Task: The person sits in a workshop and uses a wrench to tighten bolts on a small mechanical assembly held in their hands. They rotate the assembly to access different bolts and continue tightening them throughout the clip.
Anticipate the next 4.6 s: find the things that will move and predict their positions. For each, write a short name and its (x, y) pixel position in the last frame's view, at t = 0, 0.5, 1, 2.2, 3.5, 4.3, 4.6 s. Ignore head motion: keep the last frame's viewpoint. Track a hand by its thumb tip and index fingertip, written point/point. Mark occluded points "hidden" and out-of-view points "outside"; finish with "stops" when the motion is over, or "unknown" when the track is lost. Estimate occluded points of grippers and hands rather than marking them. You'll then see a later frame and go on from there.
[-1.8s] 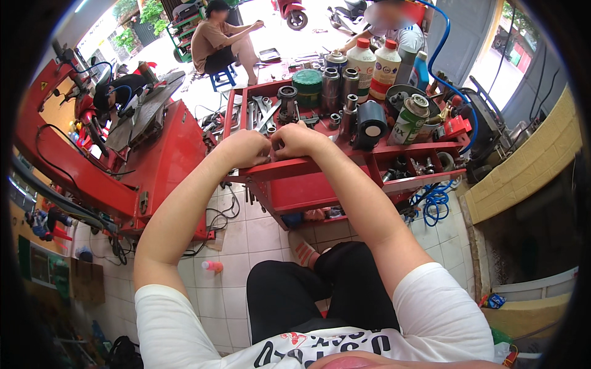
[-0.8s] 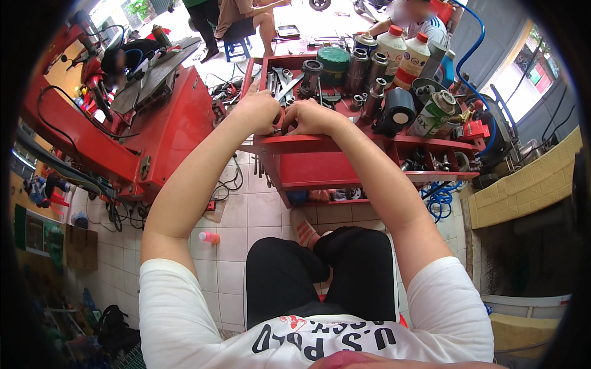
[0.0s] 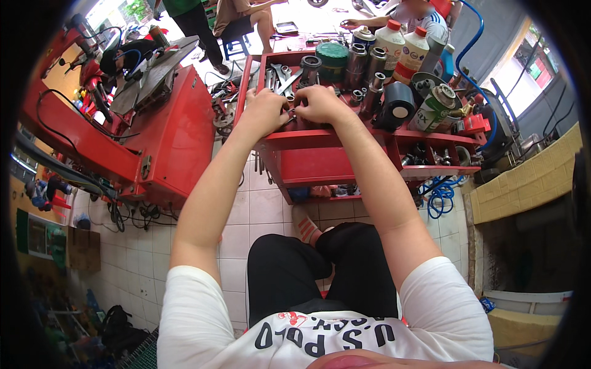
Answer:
small steel bolt with nut: (291, 111) (291, 97) (288, 99) (291, 95) stops
left hand: (286, 115)/(286, 109) (291, 109)/(290, 92) (287, 102)/(281, 91) (289, 94)/(284, 92) stops
right hand: (296, 112)/(296, 104) (291, 101)/(291, 99) (291, 100)/(291, 96) (295, 99)/(296, 94) stops

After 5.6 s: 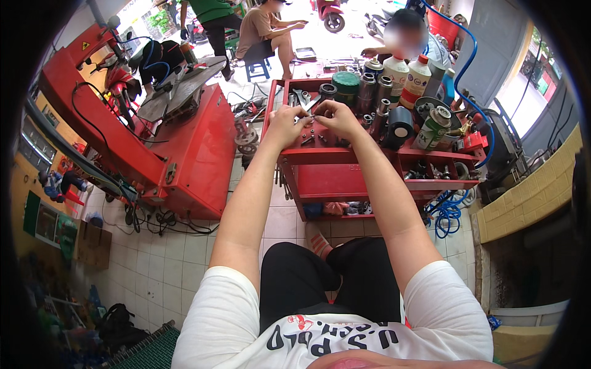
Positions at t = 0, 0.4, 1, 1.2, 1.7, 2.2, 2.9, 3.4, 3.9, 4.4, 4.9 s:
small steel bolt with nut: (311, 116) (311, 116) (311, 119) (309, 118) (313, 119) (312, 122) (311, 119) (309, 125) (311, 130) (312, 129) hidden
small steel bolt: (322, 140) (322, 140) (322, 140) (322, 140) (322, 140) (322, 140) (322, 140) (322, 140) (322, 140) (318, 132) (316, 120)
left hand: (312, 120)/(306, 116) (310, 119)/(305, 115) (311, 119)/(308, 119) (307, 121)/(305, 120) (310, 122)/(308, 120) (312, 130)/(308, 125) (312, 127)/(308, 124) (310, 130)/(304, 126) (308, 133)/(306, 127) (311, 129)/(303, 128) (311, 138)/(304, 132)
right hand: (317, 118)/(316, 113) (315, 119)/(315, 114) (317, 120)/(316, 115) (314, 121)/(313, 115) (316, 119)/(316, 114) (315, 120)/(316, 118) (316, 120)/(317, 117) (319, 123)/(319, 117) (317, 129)/(320, 124) (318, 131)/(319, 123) (318, 121)/(319, 116)

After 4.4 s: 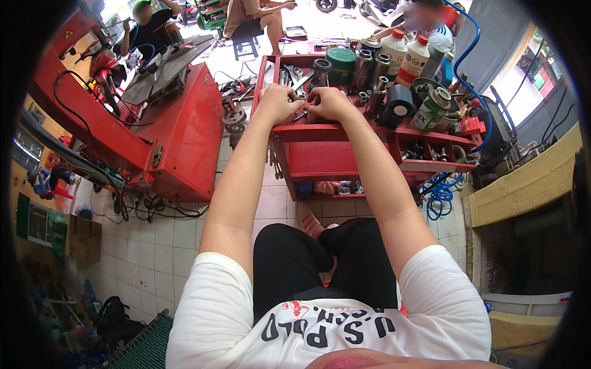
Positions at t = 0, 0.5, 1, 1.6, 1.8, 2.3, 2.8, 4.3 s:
small steel bolt: (311, 108) (309, 96) (307, 96) (305, 95) (307, 96) (304, 92) stops
left hand: (303, 106)/(294, 104) (303, 115)/(295, 109) (306, 110)/(299, 101) (302, 97)/(299, 94) (303, 96)/(300, 94) (304, 95)/(299, 87) (302, 93)/(300, 93) (304, 95)/(298, 94)
right hand: (310, 108)/(311, 100) (311, 98)/(311, 92) stops

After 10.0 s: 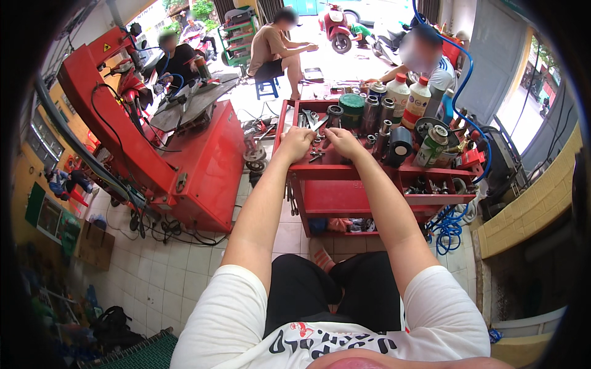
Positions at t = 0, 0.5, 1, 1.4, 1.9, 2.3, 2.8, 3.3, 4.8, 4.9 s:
small steel bolt: (324, 131) (324, 132) (319, 138) (320, 145) (316, 140) (318, 140) (322, 137) (323, 139) hidden hidden
left hand: (313, 135)/(313, 138) (314, 135)/(314, 139) (313, 134)/(312, 139) (311, 132)/(308, 137) (312, 140)/(308, 139) (316, 143)/(312, 141) (307, 132)/(310, 130) (307, 136)/(312, 132) (307, 148)/(322, 130) (306, 147)/(321, 130)
right hand: (323, 134)/(323, 135) (322, 132)/(322, 134) (322, 141)/(324, 134) (321, 146)/(323, 140) (317, 143)/(320, 137) (321, 139)/(321, 135) (325, 138)/(324, 133) stops

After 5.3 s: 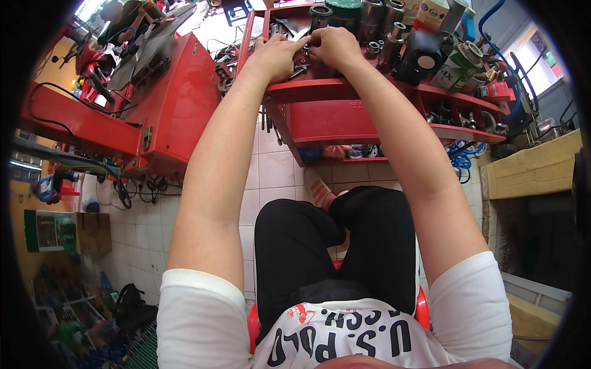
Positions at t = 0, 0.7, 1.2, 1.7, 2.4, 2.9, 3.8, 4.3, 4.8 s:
left hand: (287, 61)/(308, 38) (286, 55)/(302, 42) (286, 59)/(299, 49) (289, 67)/(297, 51) (291, 69)/(299, 59) (294, 67)/(298, 61) (298, 66)/(298, 62) (293, 60)/(298, 54) (293, 60)/(297, 52)
right hand: (313, 49)/(311, 42) (308, 51)/(307, 42) (307, 59)/(305, 51) (309, 64)/(304, 52) (311, 69)/(304, 59) (312, 67)/(305, 60) (310, 64)/(306, 60) (309, 62)/(309, 58) (310, 60)/(311, 55)

